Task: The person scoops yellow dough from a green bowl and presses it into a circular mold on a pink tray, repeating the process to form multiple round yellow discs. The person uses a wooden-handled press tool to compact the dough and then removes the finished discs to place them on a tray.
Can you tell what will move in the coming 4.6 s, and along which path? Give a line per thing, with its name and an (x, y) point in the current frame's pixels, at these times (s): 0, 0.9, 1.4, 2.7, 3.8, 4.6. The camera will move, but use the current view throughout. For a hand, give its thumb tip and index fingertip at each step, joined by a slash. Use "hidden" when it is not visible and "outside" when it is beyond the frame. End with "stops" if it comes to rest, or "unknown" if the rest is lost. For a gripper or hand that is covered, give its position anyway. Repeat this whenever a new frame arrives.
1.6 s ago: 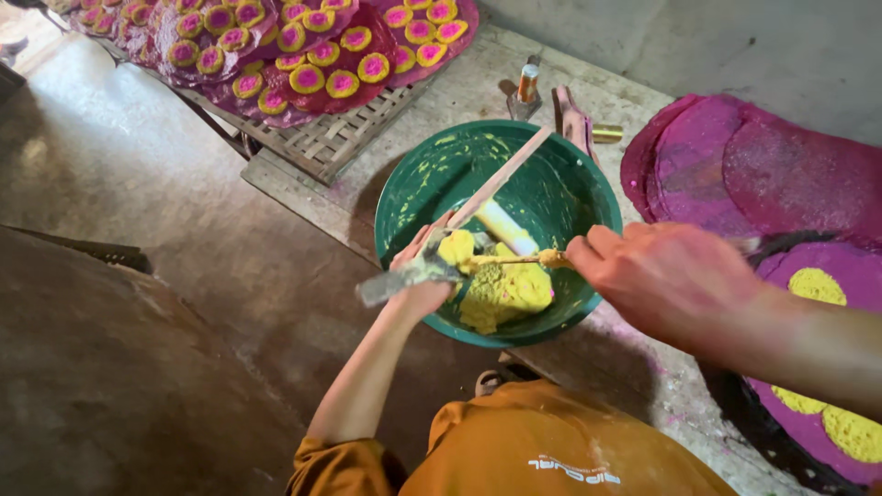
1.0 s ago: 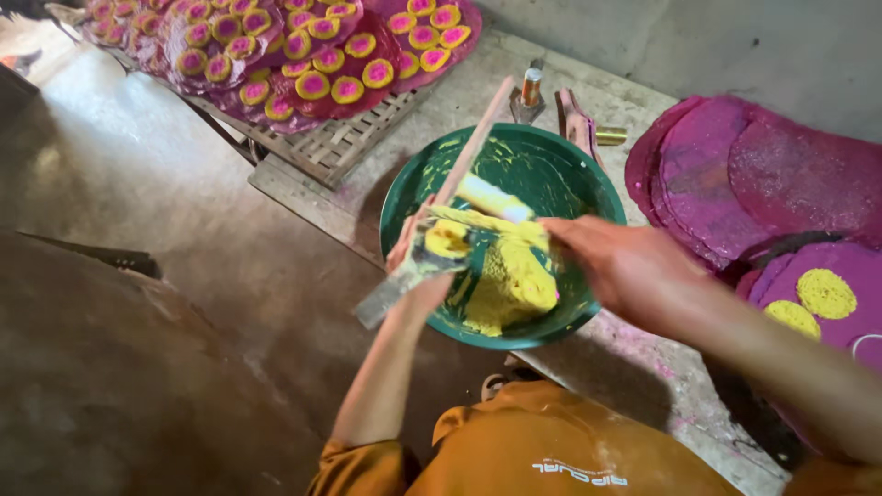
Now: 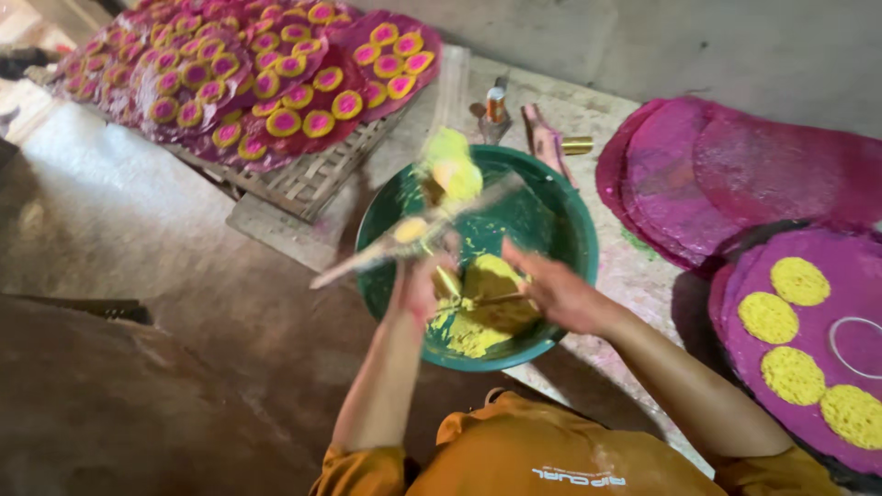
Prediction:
wooden-handled brass dough press: (430, 220) outside outside outside outside outside
white ring mold: (860, 346) (860, 346) (859, 355) hidden outside outside
left hand: (452, 260)/(448, 235) outside (869, 372)/outside (821, 232)/(834, 231) (853, 215)/(866, 219) (848, 343)/(878, 315)
right hand: (515, 288)/(499, 234) outside outside outside outside outside

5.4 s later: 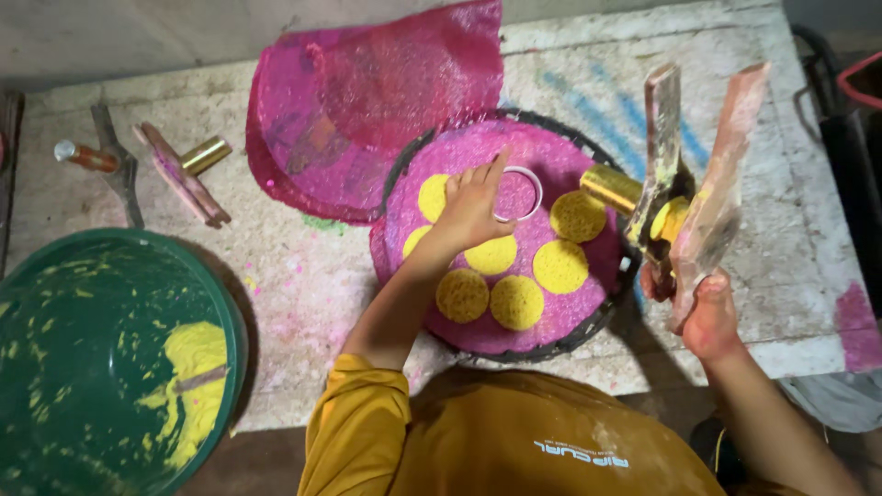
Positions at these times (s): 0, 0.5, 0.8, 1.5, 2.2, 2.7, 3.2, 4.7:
wooden-handled brass dough press: (675, 218) (572, 201) (523, 174) (512, 165) (525, 162) (542, 158) (627, 158) outside
white ring mold: (514, 193) (511, 206) (511, 206) (511, 206) (511, 206) (511, 206) (515, 202) (498, 146)
left hand: (512, 229)/(500, 150) (447, 130)/(522, 110) (396, 118)/(434, 131) (405, 113)/(428, 130) (421, 110)/(442, 127) (465, 151)/(492, 165) (522, 235)/(508, 153) outside
right hand: (721, 290)/(666, 272) (636, 222)/(613, 266) (570, 177)/(588, 226) (545, 173)/(555, 176) (558, 165)/(572, 185) (587, 169)/(596, 195) (677, 191)/(641, 203) outside

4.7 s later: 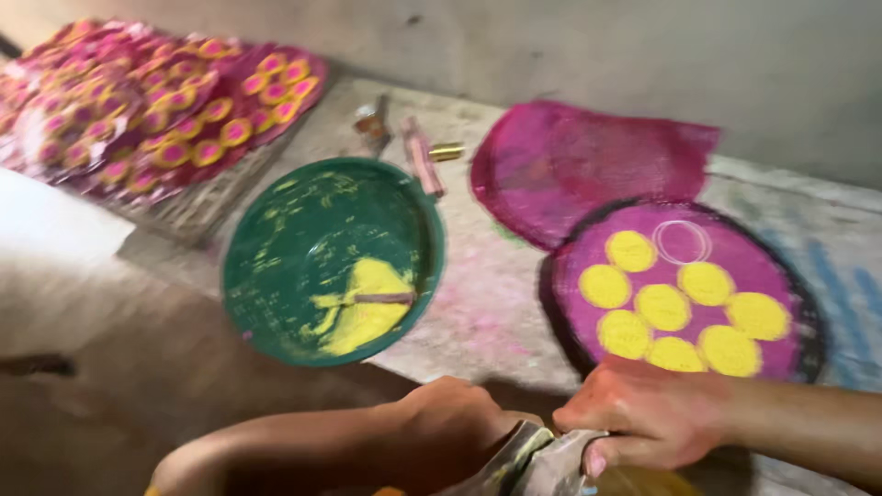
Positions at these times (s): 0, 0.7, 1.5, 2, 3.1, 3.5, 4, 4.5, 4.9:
wooden-handled brass dough press: (540, 466) (192, 292) (160, 311) (155, 308) (244, 289) (221, 265) (209, 257) (264, 252) (225, 219)
wooden dough spatula: (380, 298) (380, 298) (345, 280) (311, 344) (270, 295) (274, 246) (305, 238) (281, 257) (260, 230)
left hand: (496, 450)/(525, 440) (212, 319)/(224, 302) (176, 302)/(154, 278) (174, 296)/(144, 273) (263, 312)/(241, 261) (226, 275)/(197, 228) (243, 262)/(219, 218) (274, 261)/(260, 216) (245, 213)/(204, 177)
right hand: (586, 465)/(601, 431) (278, 254)/(259, 220) (351, 282)/(340, 280) (316, 338)/(303, 332) (264, 304)/(260, 298) (307, 244)/(288, 239) (336, 241)/(318, 233) (289, 262)/(270, 251) (267, 247)/(237, 211)

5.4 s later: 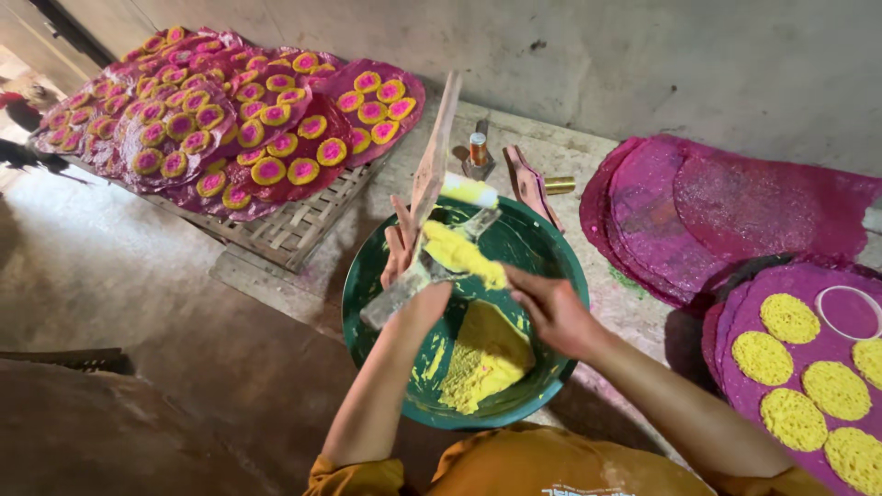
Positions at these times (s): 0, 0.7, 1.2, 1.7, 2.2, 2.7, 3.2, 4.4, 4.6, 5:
wooden-handled brass dough press: (433, 245) (587, 329) (706, 434) outside outside outside (836, 373) (815, 365) (813, 348) (792, 325)
wooden dough spatula: (482, 267) (506, 318) (521, 353) stops
pink mesh sheet with yellow discs: (816, 379) (816, 379) (816, 379) (798, 379) (809, 395) outside stops
black woven tray with pink liners: (810, 379) (810, 379) (810, 379) (784, 380) (788, 387) outside stops
left hand: (454, 258)/(438, 222) (578, 377)/(597, 330) (836, 482)/(843, 446) (807, 308)/(780, 274) (739, 400)/(702, 371) outside (773, 279)/(790, 271) (761, 271)/(777, 274) (766, 261)/(779, 264) (771, 238)/(793, 235)
right hand: (514, 292)/(502, 260) (718, 258)/(678, 200) (833, 478)/(859, 425) outside outside outside outside outside outside outside

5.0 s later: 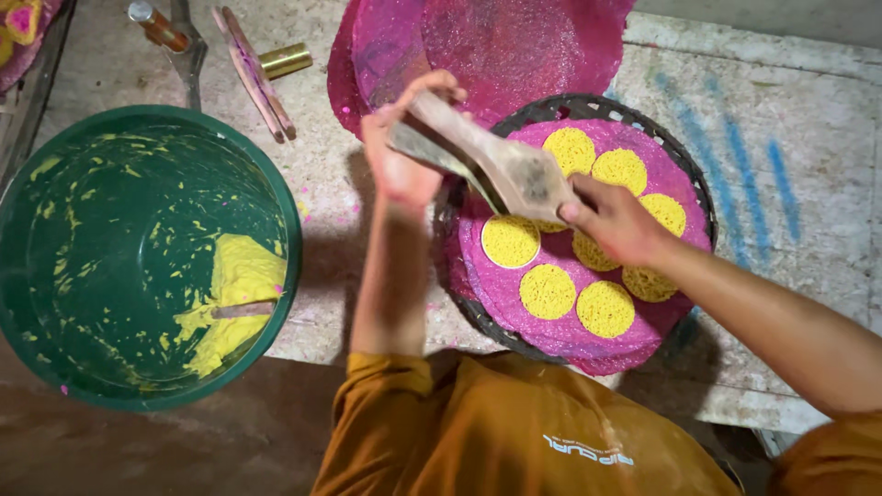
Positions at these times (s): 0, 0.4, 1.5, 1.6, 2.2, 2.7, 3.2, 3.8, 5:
wooden-handled brass dough press: (517, 176) (477, 67) (483, 68) (483, 68) (483, 68) (483, 68) (483, 68) (483, 68) (478, 79)
pink mesh sheet with yellow discs: (582, 237) (582, 237) (578, 238) (580, 253) (566, 248) (574, 237) (744, 156) (776, 131) (776, 131)
black woven tray with pink liners: (579, 231) (579, 231) (582, 237) (587, 254) (589, 246) (589, 246) (589, 246) (611, 223) (580, 262)
left hand: (402, 111)/(427, 97) (507, 269)/(483, 195) (462, 248)/(460, 220) (467, 270)/(458, 238) (502, 217)/(492, 209) (572, 205)/(590, 180) (790, 85)/(833, 32) (603, 106)/(605, 78) (404, 297)/(398, 270)
right hand: (560, 203)/(566, 201) (502, 111)/(545, 69) (693, 299)/(704, 274) (701, 314)/(709, 289) (719, 297)/(732, 288) (758, 264)/(755, 265) outside (793, 233)/(770, 223) (512, 128)/(535, 82)

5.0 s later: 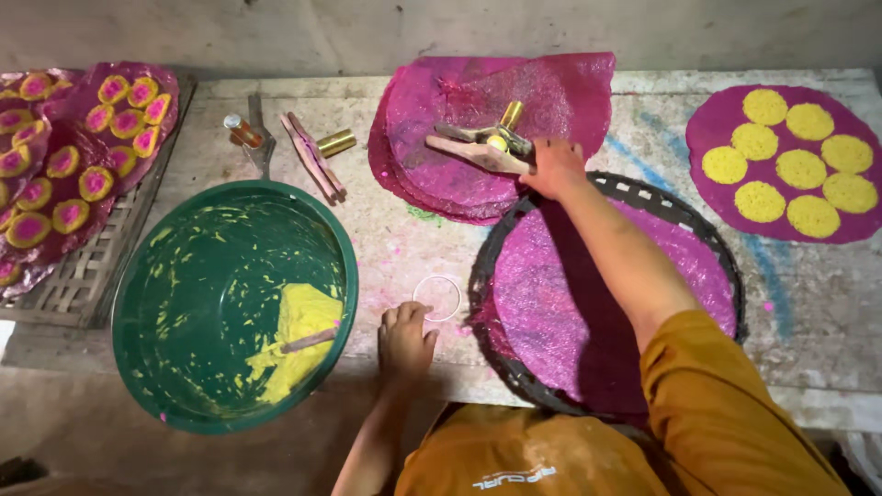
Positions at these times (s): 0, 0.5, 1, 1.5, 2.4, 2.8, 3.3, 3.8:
wooden-handled brass dough press: (491, 146) (571, 156) (550, 275) (521, 261) (549, 259) (553, 247) (586, 236) (741, 255)
white ring mold: (437, 298) (501, 297) (521, 285) (521, 285) (521, 285) (521, 285) (527, 291) (557, 264)
left hand: (435, 334)/(429, 310) (470, 324)/(475, 320) (412, 203)/(461, 199) (409, 211)/(434, 226) (448, 202)/(465, 216) (453, 193)/(470, 208) (492, 256)/(498, 246) (565, 299)/(537, 224)
right hand: (521, 182)/(537, 143) (593, 228)/(580, 220) (597, 281)/(584, 327) (552, 262)/(584, 306) (583, 261)/(606, 302) (585, 253)/(601, 276) (633, 259)/(630, 286) (776, 296)/(724, 303)

